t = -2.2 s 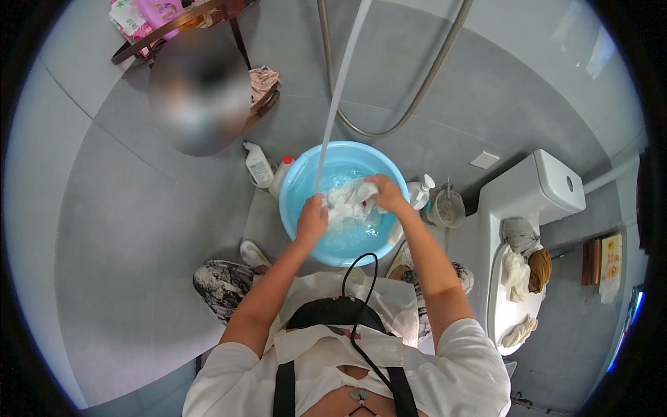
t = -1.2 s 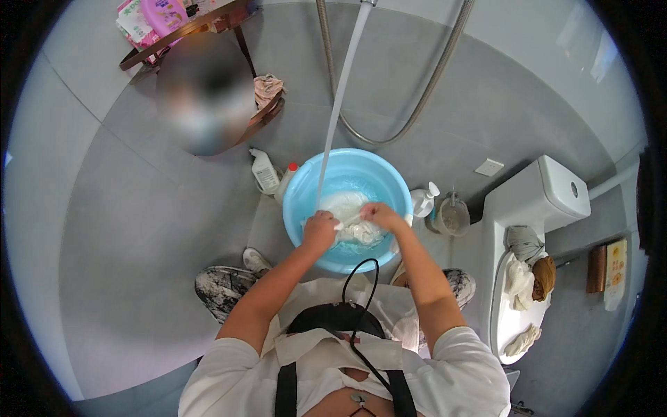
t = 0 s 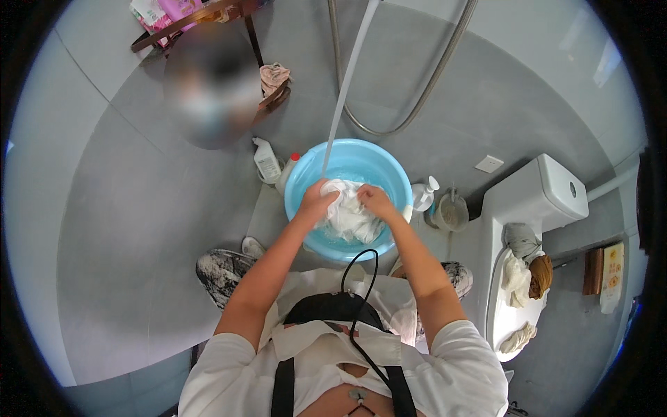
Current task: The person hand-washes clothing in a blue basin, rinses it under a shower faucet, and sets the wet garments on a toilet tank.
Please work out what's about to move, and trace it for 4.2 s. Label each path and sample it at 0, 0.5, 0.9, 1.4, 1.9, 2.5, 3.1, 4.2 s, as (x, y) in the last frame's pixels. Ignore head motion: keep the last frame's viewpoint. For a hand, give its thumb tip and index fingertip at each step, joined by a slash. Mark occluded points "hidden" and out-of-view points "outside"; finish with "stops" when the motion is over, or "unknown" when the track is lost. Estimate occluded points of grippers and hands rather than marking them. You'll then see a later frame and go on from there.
white garment: (348, 211) (356, 207) (352, 205) (359, 196) (357, 198) (353, 209) (353, 202) (353, 208)
left hand: (335, 192)/(338, 185) (314, 196)/(317, 189) (296, 183)/(302, 183) (310, 182)/(307, 170) (305, 188)/(321, 184) (320, 212)/(319, 204) (325, 199)/(326, 190) (330, 224)/(332, 213)
right hand: (359, 194)/(360, 195) (394, 168)/(394, 168) (408, 176)/(405, 169) (420, 150)/(414, 142) (421, 154)/(418, 149) (382, 184)/(376, 168) (372, 176)/(370, 164) (372, 210)/(367, 187)

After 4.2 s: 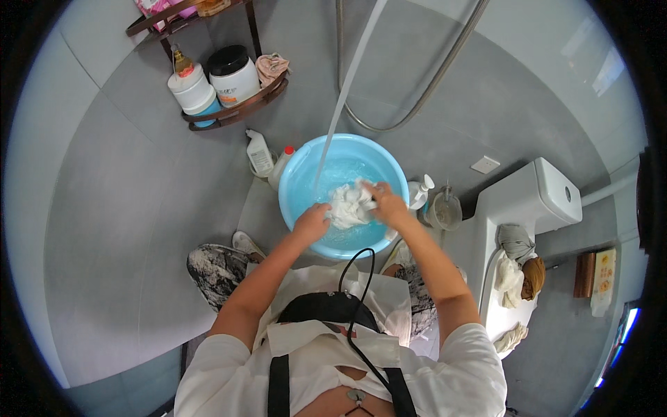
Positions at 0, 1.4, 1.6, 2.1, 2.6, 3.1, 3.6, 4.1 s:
white garment: (350, 204) (362, 183) (377, 153) (357, 181) (353, 196) (348, 197) (342, 200) (348, 198)
left hand: (326, 220)/(328, 209) (339, 222)/(333, 191) (352, 211)/(335, 172) (334, 211)/(322, 197) (324, 225)/(334, 212) (326, 229)/(327, 224) (316, 222)/(317, 220) (319, 215)/(322, 212)
right hand: (370, 207)/(365, 184) (385, 169)/(382, 158) (410, 140)/(396, 121) (374, 157)/(377, 154) (358, 215)/(348, 198) (365, 229)/(357, 213) (354, 208)/(351, 190) (355, 234)/(357, 222)

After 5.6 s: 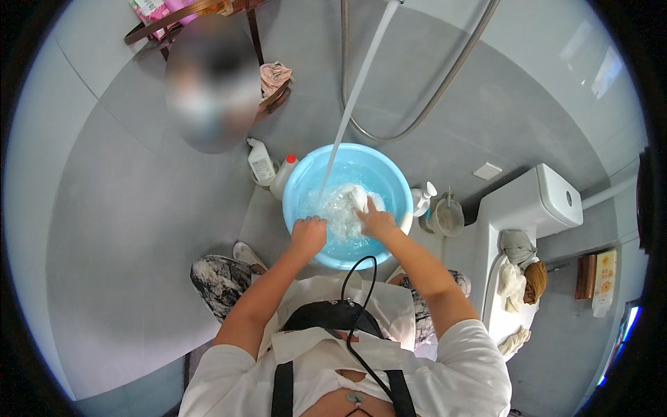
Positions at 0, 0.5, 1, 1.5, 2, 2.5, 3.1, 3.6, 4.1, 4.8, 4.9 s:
white garment: (349, 206) (345, 205) (355, 194) (361, 192) (352, 211) (344, 207) (370, 184) (385, 187) (356, 206) (361, 215) (357, 216)
left hand: (321, 229)/(321, 229) (320, 230)/(320, 230) (324, 225)/(326, 223) (325, 226)/(327, 220) (338, 229)/(344, 211) (338, 223)/(341, 220) (337, 183)/(355, 185) (337, 193)/(356, 196) (346, 188)/(357, 187) (353, 225)/(338, 203) (353, 236)/(345, 204)
right hand: (366, 235)/(356, 208) (354, 225)/(352, 219) (384, 174)/(376, 164) (387, 175)/(384, 174) (359, 216)/(375, 190) (354, 231)/(358, 212) (390, 176)/(384, 160) (411, 175)/(399, 156) (359, 213)/(360, 199) (380, 202)/(376, 192) (370, 215)/(363, 203)

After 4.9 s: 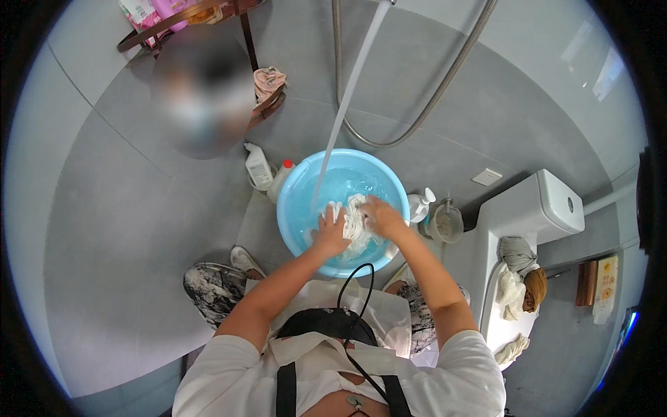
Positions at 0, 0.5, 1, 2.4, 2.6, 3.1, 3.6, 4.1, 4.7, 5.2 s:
white garment: (353, 223) (348, 223) (347, 229) (344, 232) (344, 232) (344, 232) (345, 215) (340, 210) (346, 207) (355, 204)
left hand: (349, 243)/(341, 210) (338, 230)/(337, 209) (326, 222)/(326, 219) (343, 56)/(345, 32) (347, 63)/(349, 42) (338, 168)/(338, 155) (329, 249)/(334, 217) (321, 239)/(328, 212) (324, 209)/(322, 208) (318, 176)/(316, 173)
right hand: (366, 222)/(360, 209) (361, 242)/(349, 213) (359, 223)/(354, 214) (431, 9)/outside (431, 11)/outside (371, 184)/(367, 174) (359, 246)/(350, 213) (342, 254)/(342, 217) (368, 198)/(365, 189) (390, 182)/(389, 167)

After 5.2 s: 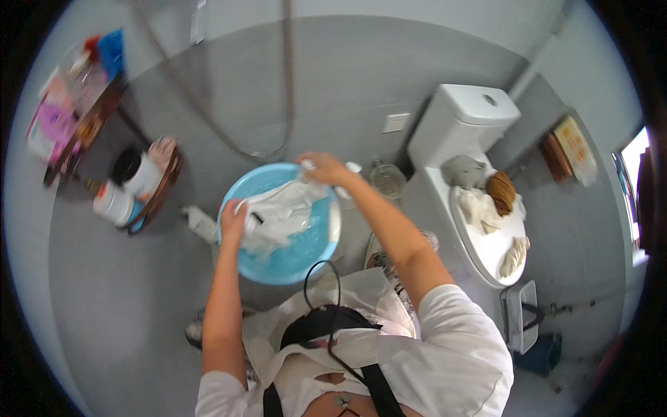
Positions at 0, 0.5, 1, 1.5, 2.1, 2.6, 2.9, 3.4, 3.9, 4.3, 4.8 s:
white garment: (280, 212) (280, 217) (283, 222) (278, 224) (283, 216) (263, 200) (205, 163) (233, 179) (284, 220) stops
left hand: (244, 205)/(242, 202) (277, 255)/(271, 231) (277, 247)/(277, 232) (258, 233)/(255, 222) (261, 225)/(257, 216) (222, 179)/(215, 171) (164, 84)/(155, 69) (207, 132)/(201, 113) (285, 233)/(273, 213) (287, 234)/(276, 214) (288, 238)/(275, 221)
right hand: (306, 177)/(300, 164) (317, 224)/(301, 210) (308, 246)/(299, 228) (282, 228)/(288, 213) (297, 170)/(294, 174) (300, 128)/(298, 129) outside (274, 87)/(270, 88) (298, 230)/(290, 208) (293, 225)/(288, 202) (297, 234)/(289, 209)

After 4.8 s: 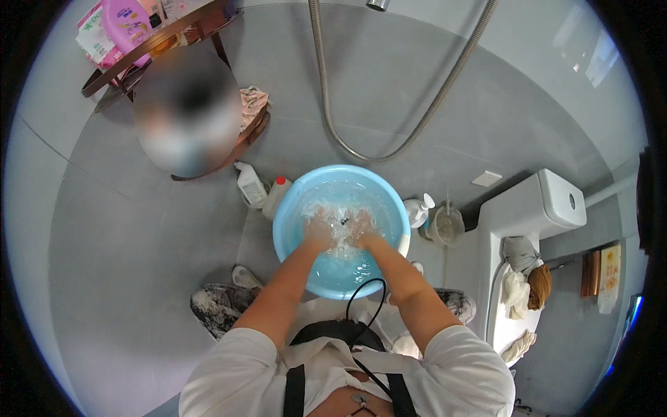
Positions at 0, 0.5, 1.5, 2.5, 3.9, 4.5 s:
white garment: (342, 227) (342, 236) (356, 202) (345, 222) (367, 169) (354, 230)
left hand: (335, 240)/(329, 217) (315, 212)/(317, 208) (330, 142)/(331, 131) (325, 241)/(329, 234) (361, 160)/(362, 135) (330, 241)/(336, 209)
right hand: (347, 240)/(348, 212) (366, 218)/(367, 211) (418, 129)/(412, 118) (361, 234)/(357, 222) (347, 226)/(353, 212) (366, 232)/(357, 206)

